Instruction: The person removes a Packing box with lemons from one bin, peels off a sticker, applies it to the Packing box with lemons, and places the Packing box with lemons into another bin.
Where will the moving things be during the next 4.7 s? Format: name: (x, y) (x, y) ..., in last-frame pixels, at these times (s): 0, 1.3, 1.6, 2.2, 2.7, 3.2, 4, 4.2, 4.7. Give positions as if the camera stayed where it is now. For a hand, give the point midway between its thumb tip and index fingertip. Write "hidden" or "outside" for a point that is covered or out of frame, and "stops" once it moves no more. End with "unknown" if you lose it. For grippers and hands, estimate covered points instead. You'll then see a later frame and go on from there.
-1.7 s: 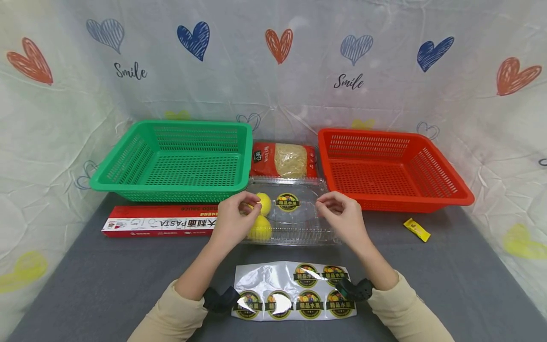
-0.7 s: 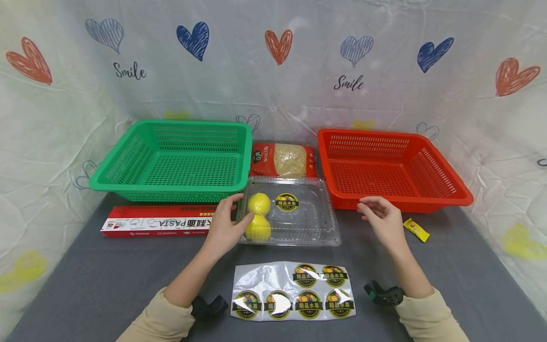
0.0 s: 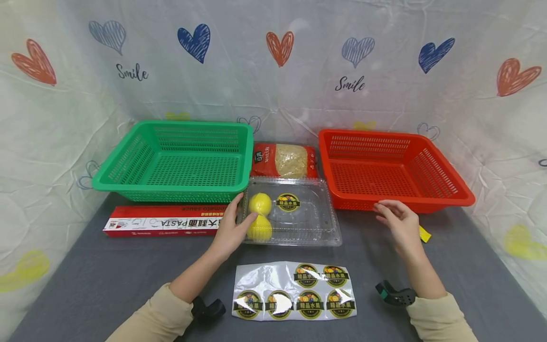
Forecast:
clear plastic box with lemons: (288, 211) (289, 210) (288, 211) (288, 214) (288, 219) (290, 224) (296, 231) (297, 230) (302, 228)
right hand: (376, 205) (398, 199) (401, 198) stops

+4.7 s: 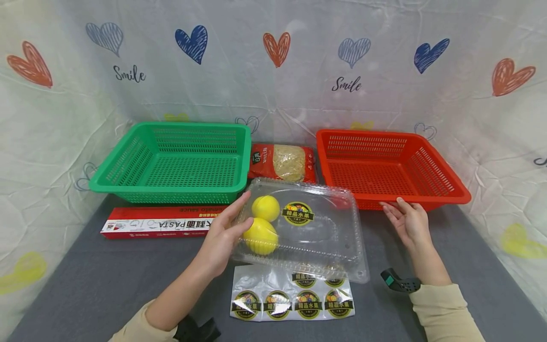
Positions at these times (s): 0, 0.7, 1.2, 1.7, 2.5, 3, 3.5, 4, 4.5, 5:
clear plastic box with lemons: (300, 227) (317, 206) (329, 184) (335, 169) (358, 160) (364, 157) (377, 159) (381, 159) (380, 162) (376, 167)
left hand: (249, 206) (266, 181) (278, 162) (288, 149) (315, 137) (327, 134) (338, 137) (341, 140) (343, 146) (346, 154)

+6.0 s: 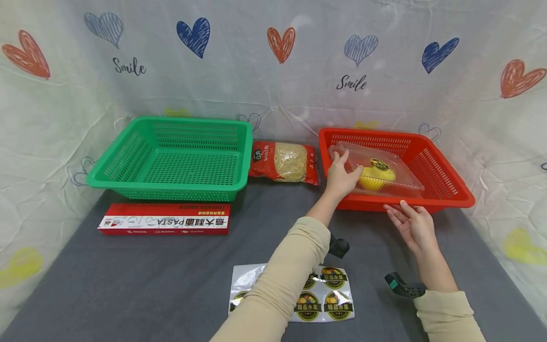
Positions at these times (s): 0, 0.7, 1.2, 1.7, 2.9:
left hand: (353, 157) (359, 161) (359, 166) (360, 172) unknown

